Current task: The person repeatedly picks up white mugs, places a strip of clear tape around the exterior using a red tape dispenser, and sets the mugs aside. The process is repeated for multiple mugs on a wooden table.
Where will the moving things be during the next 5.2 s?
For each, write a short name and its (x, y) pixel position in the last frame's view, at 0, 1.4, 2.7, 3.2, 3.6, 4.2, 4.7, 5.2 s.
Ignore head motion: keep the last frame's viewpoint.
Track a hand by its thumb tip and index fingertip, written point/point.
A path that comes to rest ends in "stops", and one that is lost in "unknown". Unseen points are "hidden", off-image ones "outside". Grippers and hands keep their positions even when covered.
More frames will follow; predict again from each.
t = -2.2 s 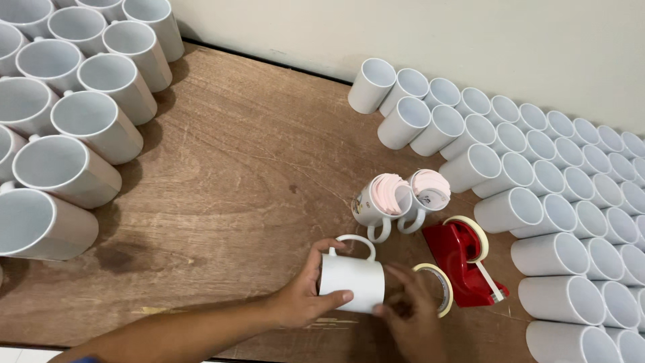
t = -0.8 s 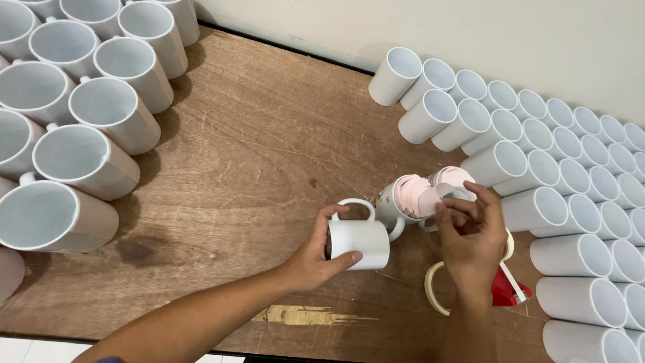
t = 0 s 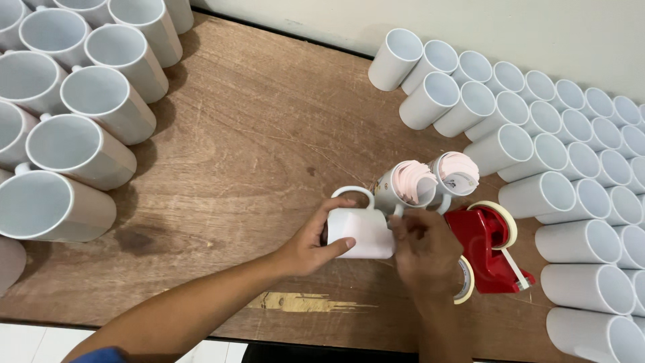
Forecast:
pale pink transfer paper: (363, 234) (356, 234) (358, 244) stops
left hand: (354, 243)/(355, 204) (348, 244)/(347, 201) (342, 263)/(342, 229) (341, 267)/(338, 224) (340, 266)/(335, 226) (340, 264)/(337, 224) (338, 272)/(335, 226) (335, 275)/(339, 226)
right hand: (396, 217)/(407, 212) (366, 255)/(372, 229) (365, 268)/(367, 231) (367, 270)/(367, 232) (366, 270)/(367, 232) (366, 270)/(366, 231) (419, 291)/(429, 251) (533, 280)/(525, 270)

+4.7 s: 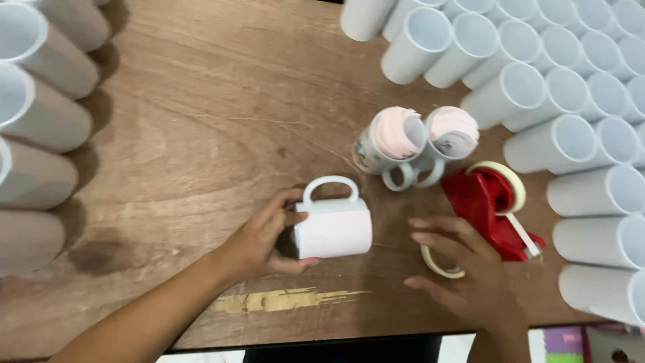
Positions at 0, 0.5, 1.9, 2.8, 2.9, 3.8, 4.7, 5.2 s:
small strip of tape: hidden hidden (557, 257) hidden hidden hidden (334, 222) (327, 219)
left hand: (317, 266)/(304, 217) (316, 268)/(310, 216) (318, 267)/(307, 220) (314, 270)/(297, 231) (312, 268)/(302, 230) (312, 270)/(301, 235) (310, 270)/(302, 227) (311, 271)/(303, 222)
right hand: (407, 281)/(416, 236) (543, 247)/(534, 236) (558, 260)/(585, 251) (336, 223)/(335, 225) (333, 227)/(337, 221) (331, 220)/(332, 204) (343, 254)/(344, 212) (343, 251)/(332, 233)

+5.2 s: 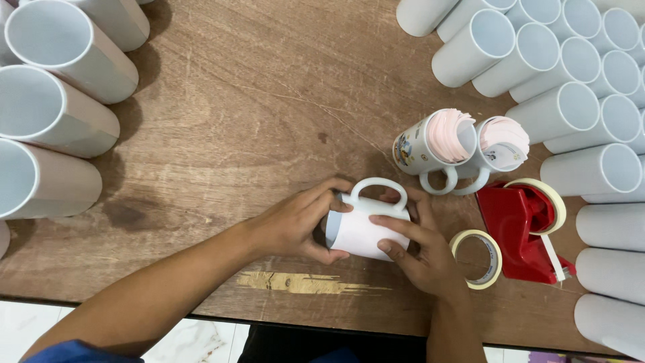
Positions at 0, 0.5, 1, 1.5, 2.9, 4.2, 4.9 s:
white ceramic mug: (367, 226) (368, 227) (371, 226) (371, 227) (371, 227) (373, 219) (370, 212)
pale pink transfer paper: (368, 234) (369, 234) (371, 234) (369, 234) (369, 234) (374, 226) (372, 216)
small strip of tape: hidden hidden hidden hidden (559, 280) (367, 251) (369, 242)
left hand: (347, 259)/(346, 209) (347, 259)/(346, 210) (344, 258)/(344, 210) (342, 259)/(347, 208) (340, 258)/(344, 212) (350, 254)/(344, 204) (352, 241)/(338, 197)
right hand: (382, 244)/(373, 224) (382, 249)/(378, 237) (450, 283)/(450, 266) (572, 273)/(572, 257) (562, 283)/(587, 288) (368, 253)/(395, 268) (378, 241)/(399, 257)

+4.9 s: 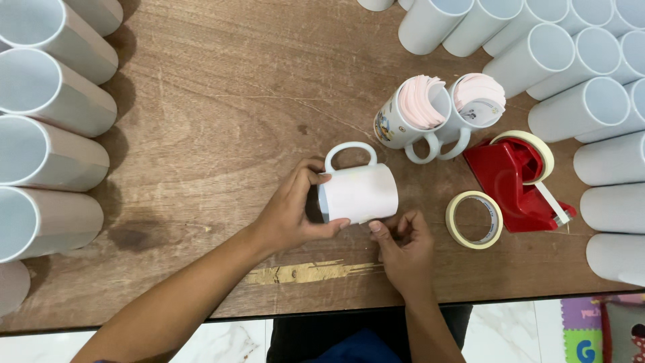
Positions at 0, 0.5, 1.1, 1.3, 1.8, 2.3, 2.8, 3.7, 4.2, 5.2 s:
white ceramic mug: (358, 193) (358, 193) (358, 191) (357, 194) (357, 192) (357, 191) (361, 213) (346, 188) stops
pale pink transfer paper: hidden hidden hidden hidden hidden hidden hidden hidden (480, 106) (451, 176)
small strip of tape: (367, 222) hidden hidden hidden hidden (356, 214) (369, 219) hidden hidden hidden
left hand: (346, 223)/(325, 184) (345, 221)/(325, 184) (343, 222)/(322, 183) (344, 225)/(323, 183) (340, 218)/(314, 171) (341, 224)/(324, 183) (350, 271)/(330, 242) (334, 213)/(311, 163) (338, 217)/(319, 165) (330, 212)/(320, 170)
right hand: (375, 220)/(398, 231) (364, 218)/(383, 214) (361, 221)/(383, 209) (361, 225)/(383, 215) (370, 222)/(386, 223) (371, 218)/(387, 220) (392, 245)/(397, 234) (387, 192)/(394, 162) (475, 112)/(491, 72) (437, 165)/(434, 152)

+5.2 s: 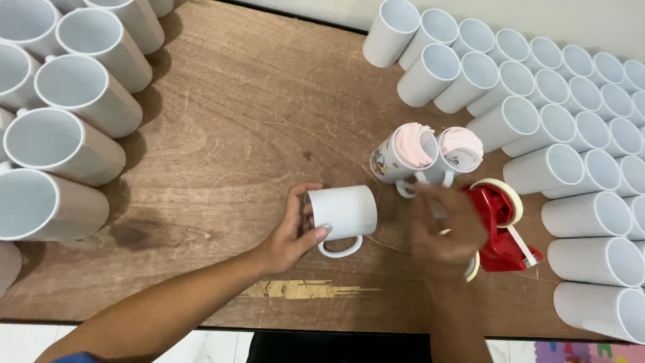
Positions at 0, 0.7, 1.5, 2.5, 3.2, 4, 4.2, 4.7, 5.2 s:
pale pink transfer paper: (435, 207) (338, 211) (346, 213) stops
left hand: (326, 230)/(321, 191) (334, 238)/(321, 192) (341, 238)/(333, 201) (338, 238)/(324, 201) (340, 237)/(325, 198) stops
right hand: (424, 197)/(422, 185) (340, 223)/(334, 217) (358, 235)/(358, 205) (359, 231)/(358, 203) (358, 233)/(359, 203) (358, 235)/(359, 201) (358, 234)/(359, 200) (360, 233)/(365, 195) (361, 236)/(365, 194)

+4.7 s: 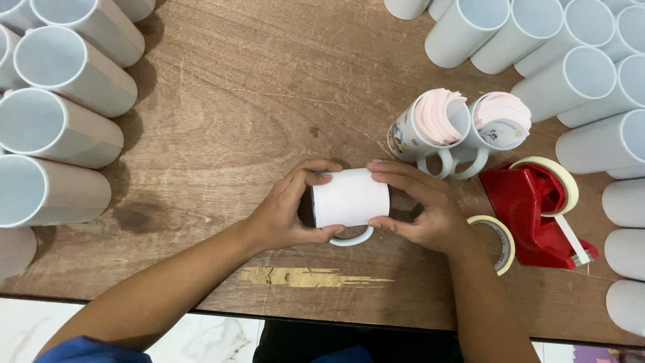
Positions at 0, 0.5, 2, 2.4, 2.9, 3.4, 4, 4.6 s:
small strip of tape: hidden hidden hidden hidden hidden (592, 269) (525, 252) (441, 232)
right hand: (368, 222)/(373, 179) (368, 225)/(372, 178) outside (634, 274)/(631, 260) (593, 247)/(581, 247) (593, 270)/(617, 267) (583, 275)/(594, 278) (439, 231)/(438, 230)

